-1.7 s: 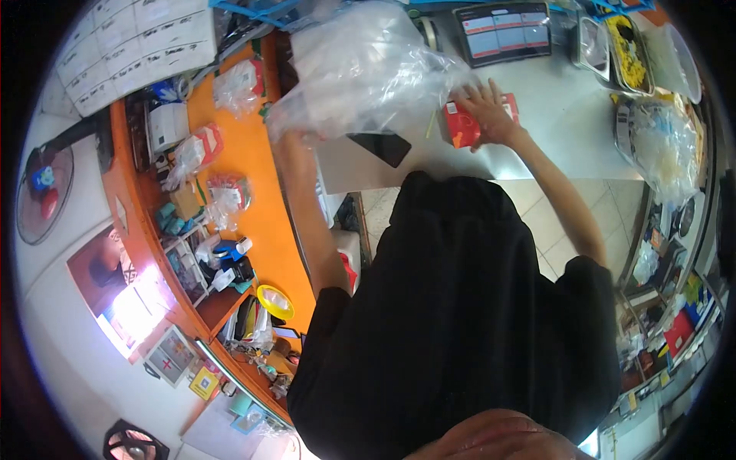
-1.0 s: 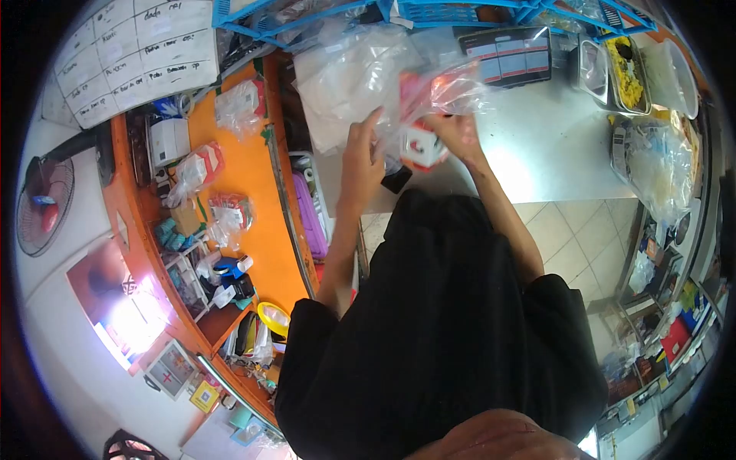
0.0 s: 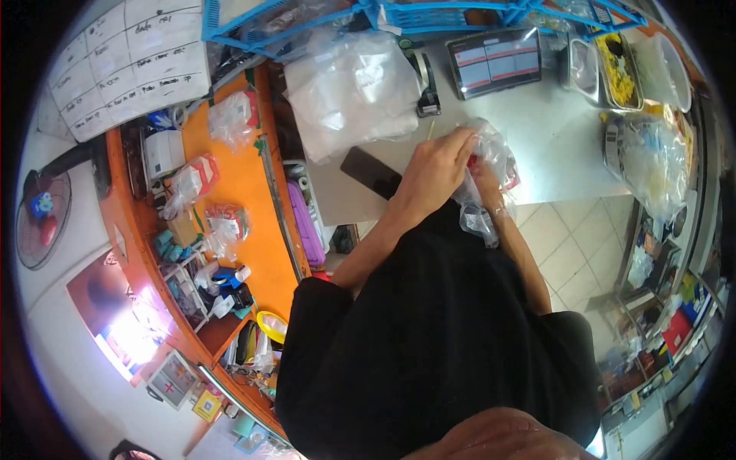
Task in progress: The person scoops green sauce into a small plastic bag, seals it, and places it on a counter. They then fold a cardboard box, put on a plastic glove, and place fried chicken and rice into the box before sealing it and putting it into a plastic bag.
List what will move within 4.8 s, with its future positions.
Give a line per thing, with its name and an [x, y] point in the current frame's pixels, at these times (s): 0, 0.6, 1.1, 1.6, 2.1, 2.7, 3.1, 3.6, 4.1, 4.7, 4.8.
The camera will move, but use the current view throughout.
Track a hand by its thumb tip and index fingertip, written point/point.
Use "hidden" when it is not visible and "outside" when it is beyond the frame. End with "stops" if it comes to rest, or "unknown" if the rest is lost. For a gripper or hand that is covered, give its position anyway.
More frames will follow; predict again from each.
red food box: [492, 170] [473, 160] [473, 160] [473, 160] [473, 160] [490, 156] [481, 163] [516, 196] [545, 149] [509, 142] [508, 142]
clear plastic carrier bag: [485, 178] [471, 166] [478, 166] [504, 181] [475, 181] [485, 168] [472, 168] [529, 206] [546, 192] [521, 156] [520, 156]
left hand: [473, 139]/[471, 133] [366, 48]/[371, 51] [462, 150]/[460, 121] [429, 141]/[436, 134] [447, 162]/[457, 126] [470, 173]/[471, 160] [481, 190]/[479, 177] [511, 187]/[510, 170] [545, 172]/[549, 161] [527, 161]/[530, 146] [527, 161]/[531, 149]
right hand: [453, 164]/[459, 150] [477, 188]/[482, 159] [480, 167]/[475, 160] [561, 235]/[561, 219] [512, 217]/[544, 181] [482, 159]/[488, 138] [468, 194]/[466, 173] [529, 179]/[510, 186] [552, 208]/[559, 207] [583, 83]/[581, 80] [584, 80]/[582, 77]

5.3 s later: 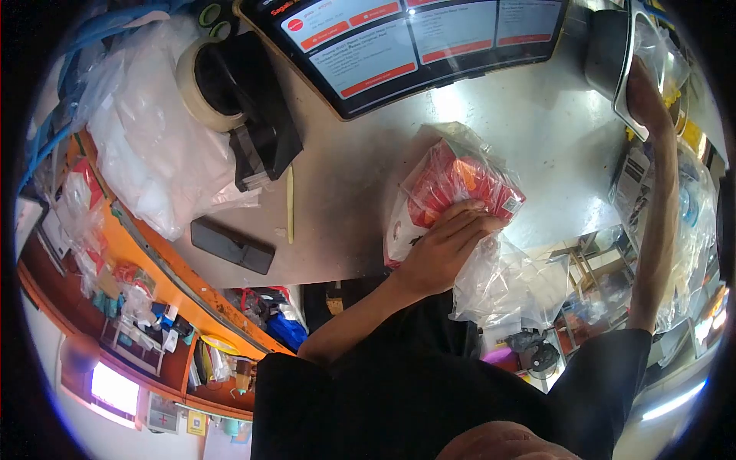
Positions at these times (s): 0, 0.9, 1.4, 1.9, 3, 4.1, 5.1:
red food box: [453, 198] [452, 197] [447, 201] [468, 212] [445, 212] [477, 237] [488, 278]
clear plastic carrier bag: [474, 232] [473, 234] [473, 235] [470, 240] [430, 210] [460, 246] [489, 273]
small clear sauce packet: hidden hidden hidden [634, 128] [642, 102] hidden hidden
left hand: [483, 247]/[493, 222] [482, 251]/[496, 221] [480, 247]/[495, 221] [486, 254]/[489, 218] [430, 243]/[437, 219] [452, 257]/[457, 227] [465, 271]/[492, 255]
right hand: [620, 68]/[609, 48] [621, 80]/[613, 53] [621, 92]/[612, 64] [637, 118]/[643, 116] [674, 90]/[683, 75] [480, 242]/[506, 206] [506, 281]/[517, 250]

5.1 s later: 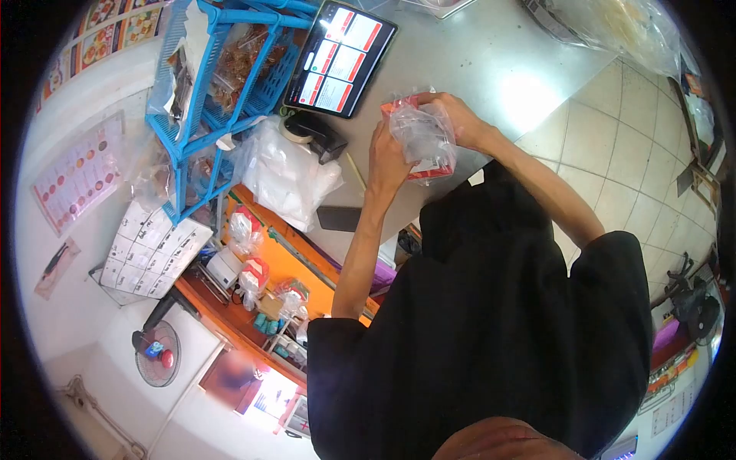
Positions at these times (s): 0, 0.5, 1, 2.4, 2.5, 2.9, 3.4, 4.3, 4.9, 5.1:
red food box: [421, 138] [425, 140] [422, 141] [416, 131] [416, 131] [411, 143] [351, 227] [265, 372] [282, 397] hidden
clear plastic carrier bag: [421, 136] [419, 133] [418, 135] [392, 136] [392, 136] [414, 142] [346, 229] [258, 379] [282, 397] hidden
left hand: [418, 146]/[415, 126] [416, 144]/[408, 126] [416, 148]/[411, 127] [404, 144]/[399, 131] [405, 150]/[399, 135] [409, 140]/[393, 125] [341, 242]/[325, 232] [367, 334]/[370, 334] [371, 327]/[372, 328] [374, 322]/[376, 322]
right hand: [424, 131]/[418, 113] [423, 127]/[413, 111] [422, 125]/[419, 112] [415, 137]/[412, 121] [415, 136]/[411, 123] [425, 127]/[424, 130] [365, 236]/[349, 191] [256, 379]/[257, 371] [308, 389]/[307, 386] [322, 359]/[318, 356]

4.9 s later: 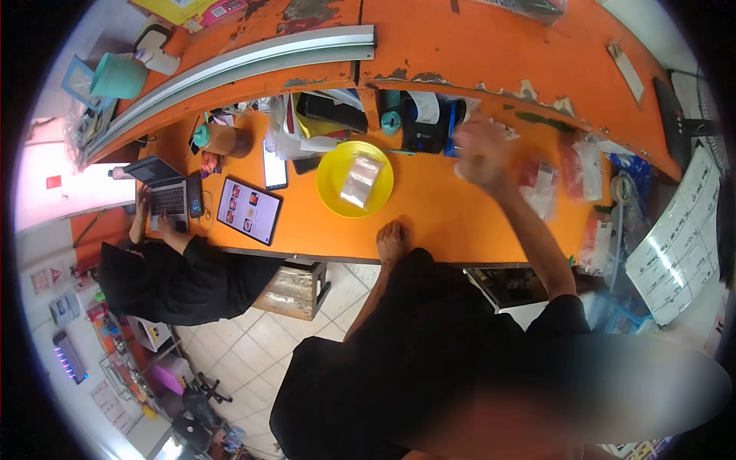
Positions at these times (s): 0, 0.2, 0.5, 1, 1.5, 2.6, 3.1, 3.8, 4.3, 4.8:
printed order receipt: [424, 107] [425, 104] [424, 155] [491, 213] [476, 136] outside outside outside outside outside
left hand: [403, 224]/[400, 226] [401, 225]/[399, 226] [411, 197]/[418, 205] [515, 212]/[513, 208] [499, 151]/[486, 148] outside outside outside outside outside
right hand: [471, 109]/[473, 105] [422, 96]/[429, 91] [436, 170]/[437, 164] [511, 238]/[506, 227] [508, 348]/[508, 343] outside outside outside outside outside

